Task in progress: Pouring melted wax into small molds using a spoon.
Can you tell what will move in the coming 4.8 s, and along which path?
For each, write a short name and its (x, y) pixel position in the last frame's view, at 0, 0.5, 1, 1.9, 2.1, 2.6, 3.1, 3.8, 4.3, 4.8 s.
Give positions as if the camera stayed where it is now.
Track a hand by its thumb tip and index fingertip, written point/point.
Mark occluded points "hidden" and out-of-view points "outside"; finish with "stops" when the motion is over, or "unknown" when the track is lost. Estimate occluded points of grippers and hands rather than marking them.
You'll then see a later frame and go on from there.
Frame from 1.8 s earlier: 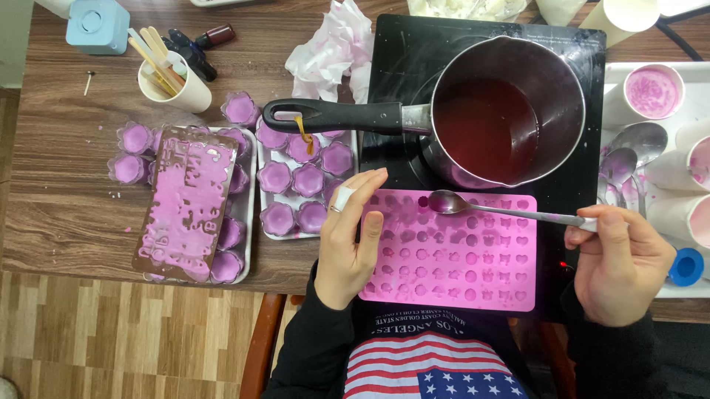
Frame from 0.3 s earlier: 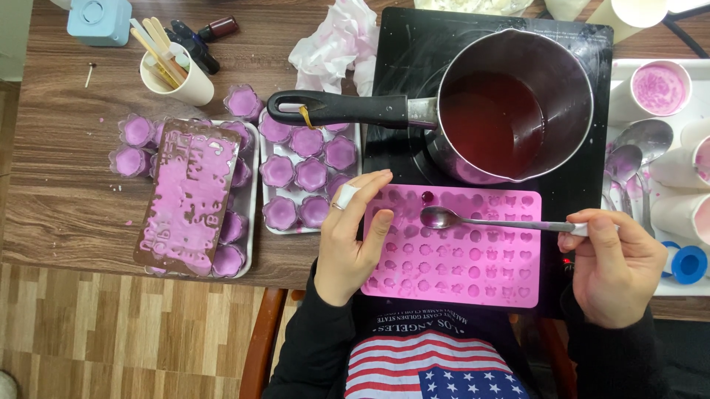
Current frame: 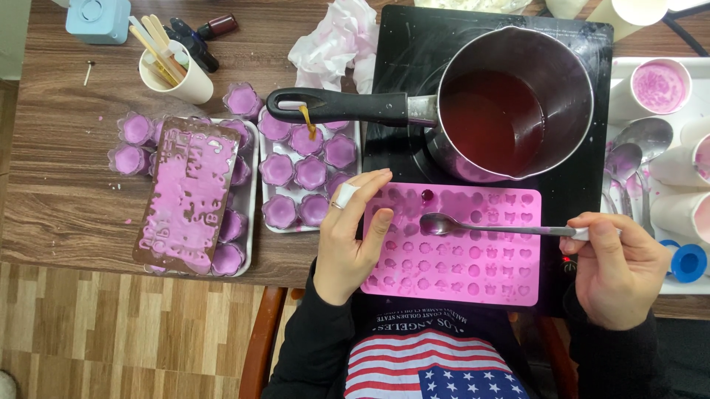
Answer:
long-handled metal spoon: (506, 229) (513, 249) (525, 240) (538, 128) (529, 143) (534, 140) (548, 143) (522, 219) stops
left hand: (395, 209)/(387, 176) (393, 210)/(383, 177) (390, 207)/(380, 174) (403, 200)/(395, 165) (405, 199)/(397, 164) (407, 204)/(397, 166) (406, 208)/(395, 167) (406, 203)/(397, 167) (402, 201)/(392, 165) (396, 201)/(386, 165)
right hand: (601, 222)/(578, 226) (591, 250)/(578, 246) (660, 250)/(633, 239) (608, 124)/(586, 133) (598, 129)/(575, 139) (647, 140)/(617, 147) (670, 148)/(640, 159) (618, 204)/(596, 215) (614, 206)/(591, 214) (622, 205)/(597, 214)

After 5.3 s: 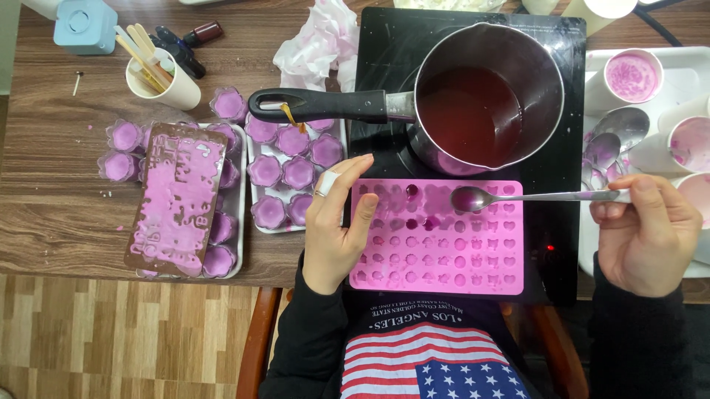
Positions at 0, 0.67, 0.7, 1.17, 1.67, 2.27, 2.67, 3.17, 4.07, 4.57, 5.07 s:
long-handled metal spoon: (539, 197) (544, 206) (544, 207) (554, 213) (586, 139) (515, 124) (509, 139) (523, 145) (535, 216) (534, 225) (538, 227)
left hand: (378, 192)/(368, 160) (378, 192)/(370, 160) (378, 193)/(370, 161) (378, 192)/(369, 161) (377, 193)/(367, 163) (386, 193)/(377, 160) (389, 205)/(378, 168) (400, 215)/(387, 175) (394, 211)/(382, 174) (391, 209)/(380, 174) (388, 208)/(376, 173)
right hand: (644, 187)/(620, 202) (641, 199)/(621, 211) (642, 200)/(621, 210) (658, 214)/(634, 224) outside/(681, 162) (588, 113)/(569, 124) (608, 125)/(582, 137) (631, 144)/(604, 157) (634, 211)/(611, 220) (628, 215)/(606, 223) (633, 215)/(611, 228)

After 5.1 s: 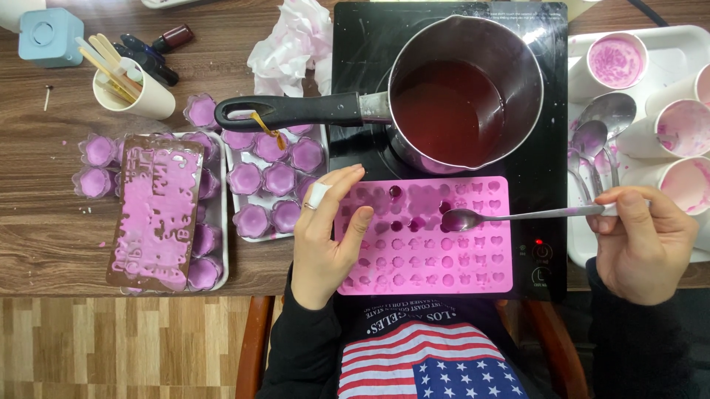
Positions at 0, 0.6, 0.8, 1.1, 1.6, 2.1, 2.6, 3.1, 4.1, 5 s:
long-handled metal spoon: (530, 215) (559, 175) (563, 119) (529, 106) (515, 92) (496, 120) (507, 109) (560, 129) (551, 202) (556, 201)
left hand: (373, 207)/(359, 172) (370, 206)/(355, 171) (368, 203)/(354, 170) (369, 202)/(355, 170) (339, 210)/(351, 171) (326, 213)/(344, 171) (334, 214)/(353, 177) (342, 209)/(356, 176) (334, 200)/(345, 169) (333, 201)/(341, 170)
right hand: (625, 199)/(604, 213) (685, 151)/(655, 171) (696, 112)/(664, 138) (628, 105)/(602, 117) (586, 86)/(570, 97) (589, 101)/(564, 115) (617, 101)/(591, 119) (680, 132)/(655, 157) (650, 203)/(626, 216) (659, 201)/(634, 213)

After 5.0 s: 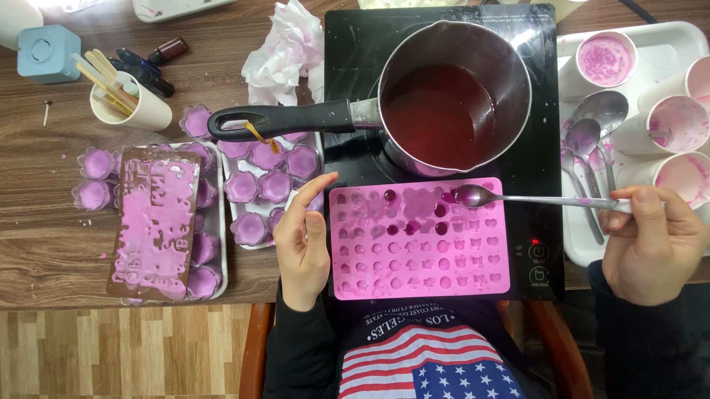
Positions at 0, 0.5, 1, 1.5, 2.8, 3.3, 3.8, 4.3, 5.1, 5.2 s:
long-handled metal spoon: (544, 199) (548, 202) (554, 210) (578, 205) (481, 130) (525, 138) (541, 192) (533, 212) (538, 208) (540, 208)
right hand: (644, 197)/(620, 209) (651, 208)/(626, 217) (666, 219)/(640, 224) (699, 207)/(673, 224) (579, 106)/(555, 120) (645, 120)/(618, 143) (650, 172)/(623, 186) (631, 199)/(609, 212) (639, 201)/(616, 216) (643, 201)/(619, 217)

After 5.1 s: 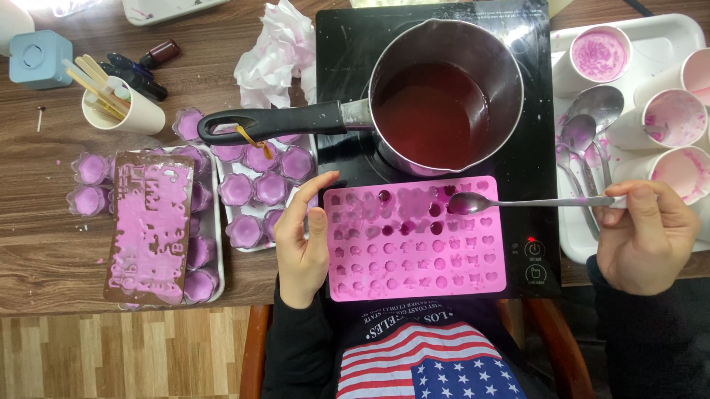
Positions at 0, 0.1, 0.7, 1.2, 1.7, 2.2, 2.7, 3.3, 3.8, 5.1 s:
long-handled metal spoon: (537, 203) (539, 202) (549, 199) (539, 218) (548, 228) (560, 220) (546, 212) (525, 203) (559, 206) (569, 201)
right hand: (640, 193)/(616, 209) (643, 194)/(619, 210) (656, 193)/(629, 212) (646, 206)/(618, 217) (660, 230)/(634, 232) (681, 235)/(652, 239) (651, 213)/(623, 225) (620, 197)/(597, 207) (659, 210)/(638, 219) (666, 203)/(644, 213)

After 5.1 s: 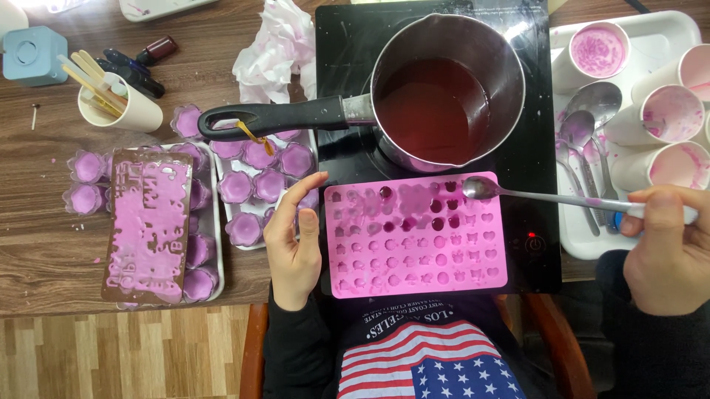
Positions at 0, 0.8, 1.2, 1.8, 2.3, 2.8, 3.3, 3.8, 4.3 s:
long-handled metal spoon: (568, 199) (541, 199) (575, 199) (549, 197) (567, 202) (580, 199) (579, 198) (583, 201) hidden
right hand: (665, 201)/(643, 211) (631, 188)/(608, 202) (670, 201)/(646, 211) (641, 190)/(619, 202) (669, 203)/(645, 213) (683, 198)/(653, 211) (679, 202)/(653, 211) (681, 202)/(656, 217) unknown

